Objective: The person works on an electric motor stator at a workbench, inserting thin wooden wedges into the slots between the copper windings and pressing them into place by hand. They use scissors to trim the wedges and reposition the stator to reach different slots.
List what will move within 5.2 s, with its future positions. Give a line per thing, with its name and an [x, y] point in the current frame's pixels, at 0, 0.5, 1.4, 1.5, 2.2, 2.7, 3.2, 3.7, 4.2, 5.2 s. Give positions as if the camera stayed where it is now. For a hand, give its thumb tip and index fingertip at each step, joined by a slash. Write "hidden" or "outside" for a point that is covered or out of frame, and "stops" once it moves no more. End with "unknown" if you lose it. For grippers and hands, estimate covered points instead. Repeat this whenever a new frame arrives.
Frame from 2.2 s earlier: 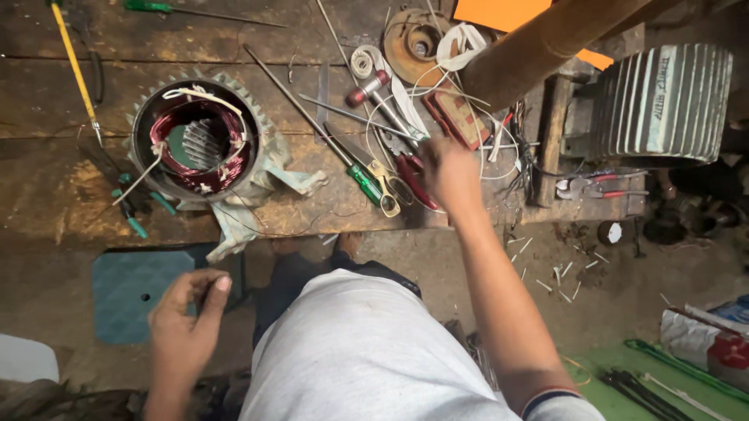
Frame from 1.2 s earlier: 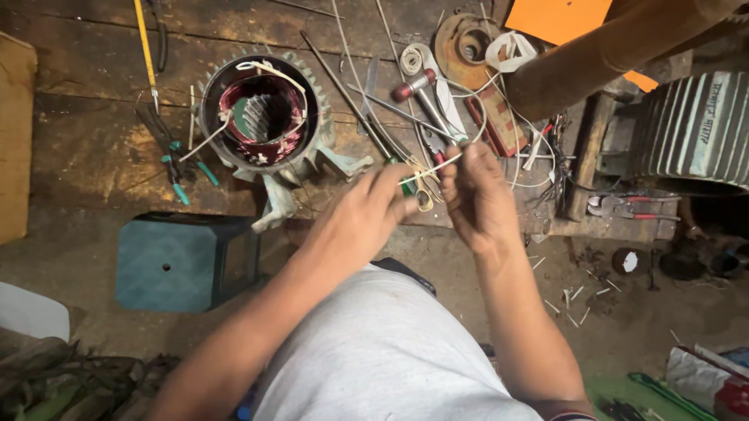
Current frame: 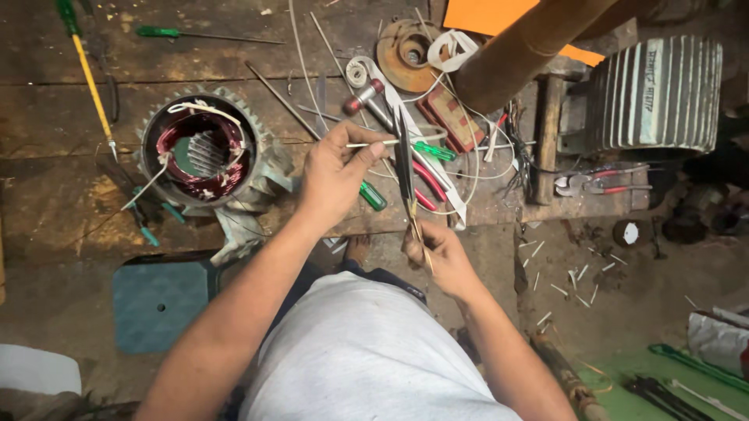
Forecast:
brass-handled scissors: [410, 199] [401, 195] [396, 137] stops
long white insulation sleeving: [433, 138] [426, 143] [462, 147] stops
short thin white sleeve piece: hidden hidden [382, 222] [385, 210] [313, 250] [236, 317] [207, 331] [210, 318] [292, 204] [307, 154]
left hand: [380, 149]/[378, 143] [370, 159]/[368, 155] [338, 225]/[343, 216] [269, 210]/[279, 187] [252, 223]/[265, 198] [242, 256]/[246, 238] [229, 259]/[237, 247] [245, 258]/[255, 234] [267, 204]/[278, 173] [224, 170]/[218, 167]
right hand: [404, 246]/[404, 248] [407, 245]/[395, 246] [381, 225]/[377, 213] [385, 216]/[381, 209] [315, 250]/[317, 238] [262, 291]/[266, 288] [246, 300]/[246, 303] [252, 270]/[235, 272] [283, 207]/[292, 194] [227, 299]/[238, 303]

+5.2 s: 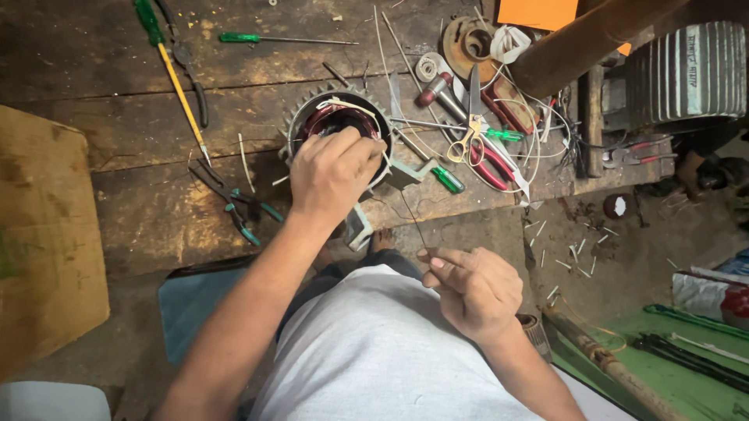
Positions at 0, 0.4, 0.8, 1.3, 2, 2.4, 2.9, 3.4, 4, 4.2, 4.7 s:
brass-handled scissors: [474, 124] [474, 124] [485, 131] [534, 135] [449, 266] [334, 249] [308, 246] [261, 215] [248, 192] stops
short thin white sleeve piece: [439, 137] [428, 124] stops
short thick cream sleeve piece: [246, 163] [246, 163] [246, 163] [246, 163] [281, 203] [297, 201] [273, 201] [251, 223] [409, 239] [466, 268] [466, 271]
left hand: [377, 157]/[378, 153] [372, 134]/[362, 135] [355, 203]/[340, 201] [289, 227]/[278, 224] [275, 228]/[270, 216] [278, 244]/[283, 231] [246, 233]/[257, 220] [237, 235]/[241, 234] [281, 260]/[261, 231] [356, 252]/[370, 233] [375, 250]/[395, 229]
right hand: [421, 264]/[443, 264] [457, 162]/[473, 149] [479, 125]/[474, 137] [522, 186]/[517, 181] [463, 305]/[477, 280] [353, 291]/[370, 285] [322, 277]/[327, 280] [282, 246]/[279, 236] [386, 258]/[381, 250] [436, 274]/[445, 261] [433, 280]/[444, 273]

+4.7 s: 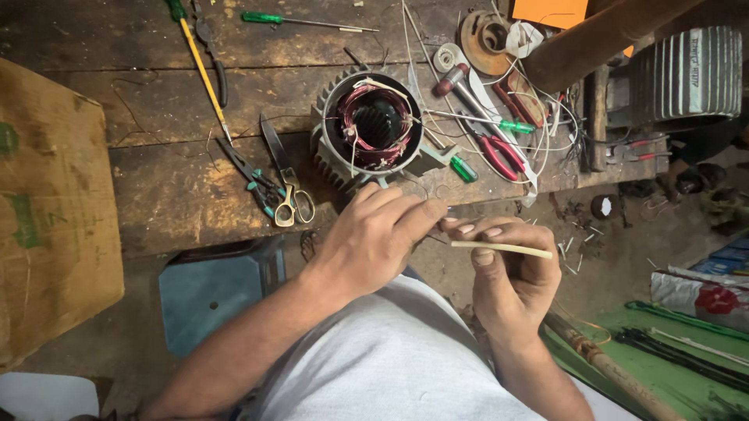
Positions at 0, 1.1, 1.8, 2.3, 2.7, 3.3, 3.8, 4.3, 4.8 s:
short thick cream sleeve piece: [502, 247] [358, 205] [351, 166] [334, 152] [338, 146] [328, 128] [343, 125] [343, 133] [361, 138]
flat steel scraping blade: [414, 88] [414, 88] [414, 88] [414, 88] [423, 101] [446, 160] [452, 160] [451, 174] [610, 124]
left hand: [418, 225]/[439, 204] [347, 201]/[363, 178] [358, 150]/[362, 139] [353, 144]/[337, 148] [354, 155]/[339, 145] [352, 128]/[343, 124] [364, 121]/[357, 121] [361, 126]/[353, 126] [352, 157]/[353, 153]
right hand: [480, 251]/[490, 244] [369, 216]/[378, 181] [425, 243]/[430, 213] [446, 154]/[434, 124] [434, 141]/[414, 123] [465, 203]/[459, 182] [465, 203]/[462, 177] [485, 195]/[481, 171] [585, 153]/[598, 139]

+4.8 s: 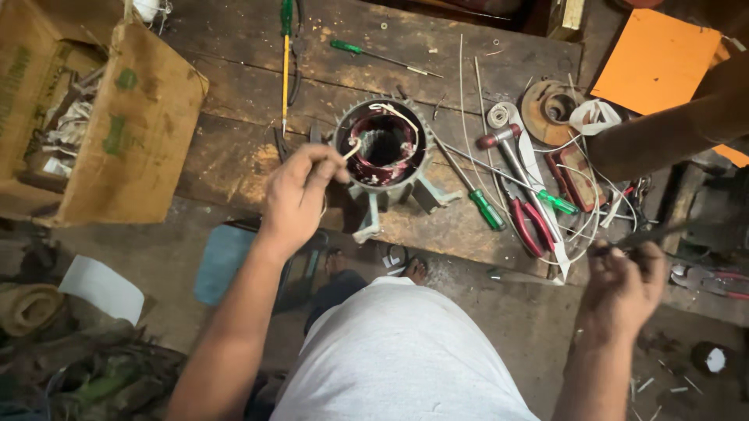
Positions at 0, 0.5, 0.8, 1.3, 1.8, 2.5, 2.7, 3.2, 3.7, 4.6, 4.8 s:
short thick cream sleeve piece: [350, 152] [343, 164] [330, 162] [331, 162] [326, 161] [353, 163] [338, 165] [333, 162] stops
flat steel scraping blade: [665, 232] [335, 215] [329, 193] [333, 191] [333, 188] [337, 188] hidden hidden hidden [287, 207] [295, 205]
left hand: [330, 163]/[334, 161] [286, 216]/[297, 222] [279, 207]/[288, 211] [275, 204]/[286, 209] [271, 209]/[277, 210] [310, 223]/[326, 232] [276, 221]/[292, 212] [266, 213]/[276, 208] [259, 222]/[271, 217] [263, 215]/[276, 207] [260, 215]/[272, 210]
right hand: [613, 250]/[633, 240] [352, 240]/[353, 221] [323, 231]/[326, 208] [325, 235]/[329, 220] [329, 231]/[333, 226] [336, 223]/[336, 188] [313, 233]/[301, 192] stops

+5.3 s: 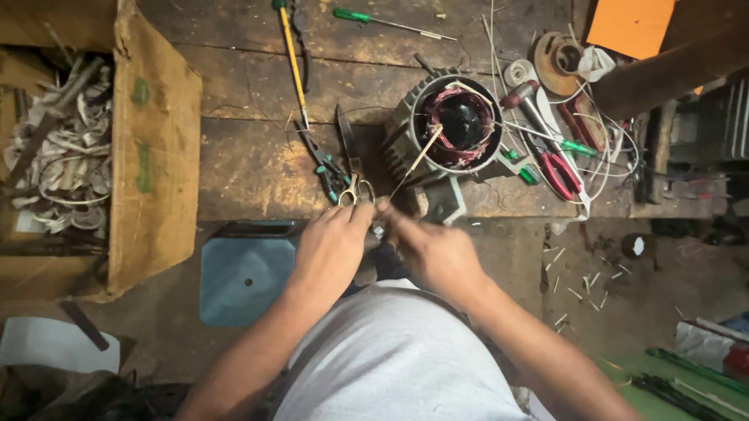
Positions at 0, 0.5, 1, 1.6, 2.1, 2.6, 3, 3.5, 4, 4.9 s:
flat steel scraping blade: [394, 190] [410, 179] hidden hidden [393, 206] [402, 190] [410, 176] [414, 178] [404, 187] [410, 187]
left hand: [364, 225]/[368, 219] [360, 217]/[358, 209] [381, 226]/[373, 216] [352, 221]/[363, 207] [351, 218]/[363, 209] [373, 220]/[373, 215] [348, 217]/[360, 200] [354, 221]/[358, 212] [356, 208]/[366, 192] [371, 214]/[373, 216]
right hand: [409, 230]/[394, 192] [419, 223]/[416, 192] [414, 230]/[419, 219] [416, 229]/[412, 197] [415, 228]/[417, 218] [414, 230]/[416, 217] [414, 218]/[415, 190] [413, 223]/[415, 205] [428, 217]/[426, 195] [417, 219]/[420, 206]

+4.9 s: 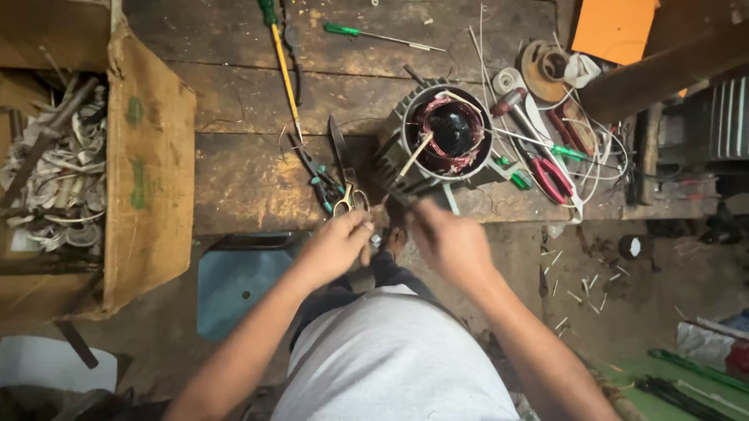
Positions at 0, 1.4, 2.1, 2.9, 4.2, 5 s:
flat steel scraping blade: [401, 196] [420, 169] [380, 215] [396, 194] [399, 183] [387, 200]
left hand: [364, 224]/[366, 226] [371, 220]/[372, 215] [341, 223]/[352, 214] [339, 230]/[354, 209] [339, 229]/[351, 217] [342, 223]/[354, 210]
right hand: [409, 228]/[412, 215] [423, 214]/[428, 199] [400, 230]/[406, 215] [400, 226]/[406, 215] [398, 225]/[406, 220] [407, 223]/[413, 212]

